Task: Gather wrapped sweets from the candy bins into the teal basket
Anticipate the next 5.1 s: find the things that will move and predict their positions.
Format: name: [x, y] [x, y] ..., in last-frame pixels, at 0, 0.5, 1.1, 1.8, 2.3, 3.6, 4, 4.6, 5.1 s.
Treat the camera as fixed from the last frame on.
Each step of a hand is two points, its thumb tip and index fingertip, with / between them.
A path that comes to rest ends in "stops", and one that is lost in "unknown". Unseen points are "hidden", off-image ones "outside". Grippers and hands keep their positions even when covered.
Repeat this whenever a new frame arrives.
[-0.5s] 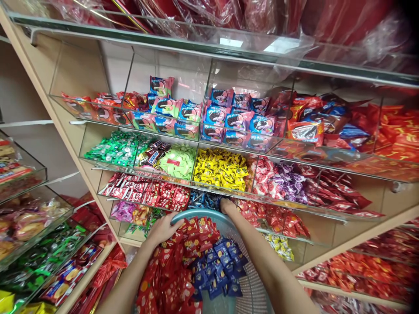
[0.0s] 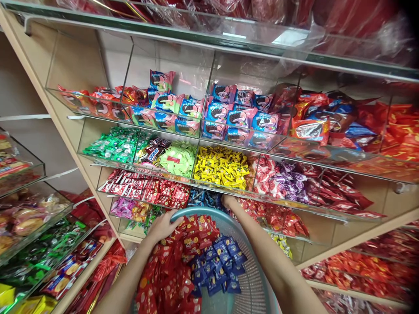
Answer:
teal plastic basket: [204, 269] [205, 271] [203, 271] [200, 272] [201, 274] [202, 278] stops
bunch of blue wrapped sweets: hidden hidden [207, 220] [186, 235] [188, 232] [208, 251] hidden hidden hidden
left hand: [182, 218]/[181, 215] [182, 218]/[181, 215] [181, 217]/[181, 212] [179, 224]/[180, 225] [178, 222]/[179, 225] [179, 214]/[182, 222] stops

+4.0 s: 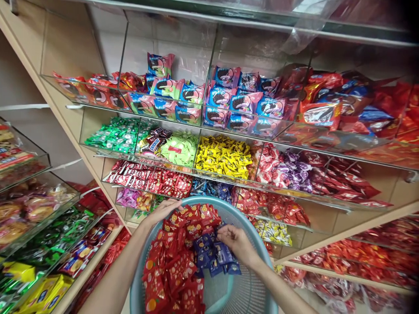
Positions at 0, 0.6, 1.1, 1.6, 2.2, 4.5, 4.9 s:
teal plastic basket: [204, 261] [204, 262] [204, 262] [203, 260] [203, 261] [202, 245] [204, 246]
right hand: [219, 236]/[219, 236] [230, 242]/[226, 236] [236, 227]/[235, 220] [229, 222]/[224, 216] [229, 238]/[218, 233] [219, 191]/[222, 189] [232, 195]/[228, 191]

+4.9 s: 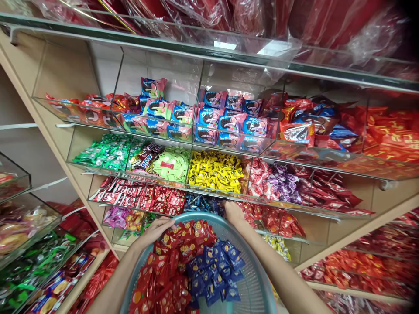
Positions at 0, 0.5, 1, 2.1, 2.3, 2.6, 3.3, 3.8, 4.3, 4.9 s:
teal plastic basket: [198, 270] [198, 272] [198, 274] [197, 266] [195, 260] [194, 262] [193, 264] [196, 268] [190, 276] [194, 281]
strip of blue wrapped sweets: hidden hidden [175, 227] [174, 216] [174, 218] [173, 216] [174, 217] [176, 219] hidden hidden
small blue wrapped sweet: hidden hidden [183, 231] [223, 227] [220, 230] [219, 238] [216, 246] hidden hidden hidden
right hand: [226, 210]/[223, 206] [226, 216]/[221, 210] [184, 228]/[181, 222] [229, 225]/[226, 220] [228, 228]/[225, 227] [223, 241]/[221, 237] [225, 243]/[220, 240] [185, 217]/[184, 216] [199, 207]/[200, 209] [223, 238]/[223, 235]

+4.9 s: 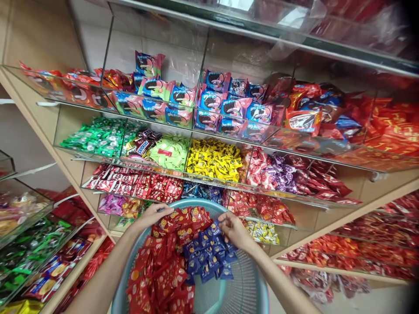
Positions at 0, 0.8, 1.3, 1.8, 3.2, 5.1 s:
teal plastic basket: [191, 263] [192, 260] [192, 244] [191, 242] [170, 260] [164, 255]
left hand: [173, 210]/[174, 214] [173, 210]/[172, 215] [172, 209]/[171, 216] [169, 206]/[170, 205] [147, 219]/[143, 224] [147, 211]/[145, 216]
right hand: [220, 225]/[220, 222] [214, 210]/[215, 213] unknown

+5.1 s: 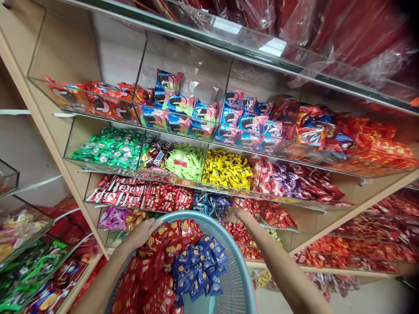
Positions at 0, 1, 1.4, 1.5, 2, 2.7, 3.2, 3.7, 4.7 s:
teal plastic basket: [182, 270] [182, 274] [182, 273] [182, 269] [184, 262] [184, 263] [183, 270] [181, 281] [181, 285]
right hand: [222, 206]/[223, 207] [211, 242]/[206, 227] [201, 255]/[192, 243] [194, 256]/[190, 241] [224, 206]/[223, 200] [225, 200]/[224, 198] [231, 204]/[227, 195] [214, 250]/[204, 237] [226, 254]/[216, 237]

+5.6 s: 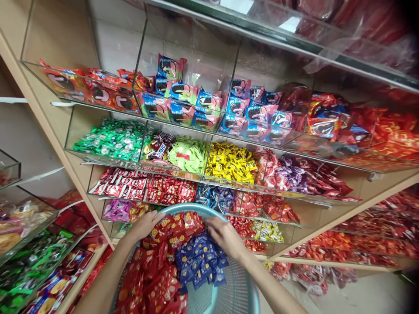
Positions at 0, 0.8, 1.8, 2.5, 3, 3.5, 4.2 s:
teal plastic basket: [185, 265] [187, 261] [185, 277] [186, 274] [189, 271] [190, 270] [187, 277]
pair of blue wrapped sweets: hidden hidden [221, 228] [170, 223] [168, 223] [167, 219] [217, 224]
left hand: [162, 216]/[157, 222] [163, 215]/[158, 221] [164, 214]/[158, 222] [159, 217]/[164, 216] [159, 218]/[160, 222] [161, 222]/[160, 225] [162, 221]/[164, 223]

